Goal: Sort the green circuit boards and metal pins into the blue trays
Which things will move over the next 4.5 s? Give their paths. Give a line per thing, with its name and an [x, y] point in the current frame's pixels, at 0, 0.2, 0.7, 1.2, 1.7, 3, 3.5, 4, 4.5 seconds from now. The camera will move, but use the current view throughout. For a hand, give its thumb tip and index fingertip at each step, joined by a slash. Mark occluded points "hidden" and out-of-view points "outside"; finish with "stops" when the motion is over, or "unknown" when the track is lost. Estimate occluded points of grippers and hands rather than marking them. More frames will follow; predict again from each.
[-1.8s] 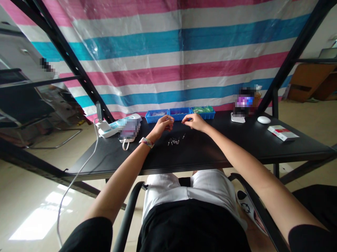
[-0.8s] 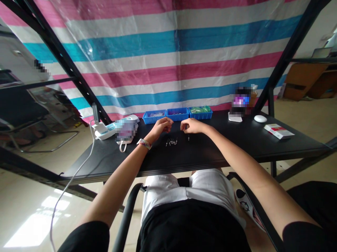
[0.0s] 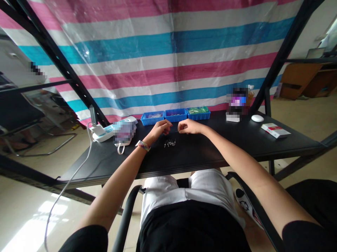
thin metal pin: [177, 130] [174, 128] [173, 126] [174, 124] [172, 123] [174, 124] [178, 114] [174, 114] hidden
left hand: [172, 125]/[171, 127] [173, 125]/[170, 130] [174, 126]/[170, 130] [172, 124]/[168, 126] [170, 121]/[167, 127] [172, 127]/[168, 125] [170, 126]/[165, 125] stops
right hand: [178, 135]/[180, 132] [174, 131]/[176, 128] [172, 128]/[176, 125] [174, 120]/[179, 125] [173, 124]/[177, 124] [176, 125]/[178, 123] [181, 116]/[182, 115] [179, 115]/[176, 114] [175, 144]/[175, 143]

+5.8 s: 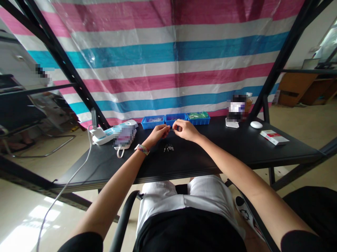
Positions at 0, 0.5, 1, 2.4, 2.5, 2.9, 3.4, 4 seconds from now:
right hand: [176, 131]/[175, 131] [176, 125]/[176, 127] [174, 122]/[175, 129] [172, 128]/[174, 128] [172, 128]/[175, 128] [174, 128]/[176, 127] [176, 125]/[176, 125] [174, 149]/[176, 146]

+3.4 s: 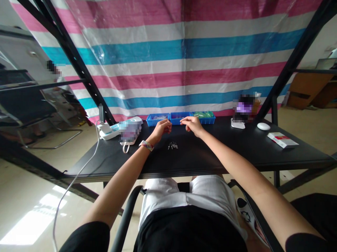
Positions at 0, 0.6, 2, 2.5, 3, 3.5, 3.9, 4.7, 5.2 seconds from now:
thin metal pin: hidden [177, 145] [170, 135] [172, 130] [175, 125] stops
right hand: [181, 123]/[181, 123] [179, 147]/[180, 144] [175, 136]/[168, 137] [181, 131]/[180, 132] [178, 126]/[177, 127] [179, 122]/[181, 125] [178, 123]/[180, 124] stops

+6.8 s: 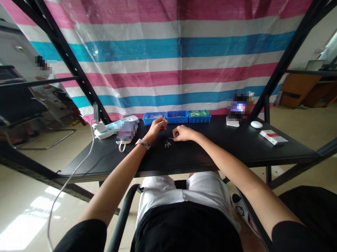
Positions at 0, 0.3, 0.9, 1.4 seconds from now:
thin metal pin: [171, 139] [170, 126] [171, 123] [173, 123]
right hand: [174, 141]/[176, 139] [171, 130]/[175, 130] [172, 123]/[176, 124] [175, 120]/[176, 124]

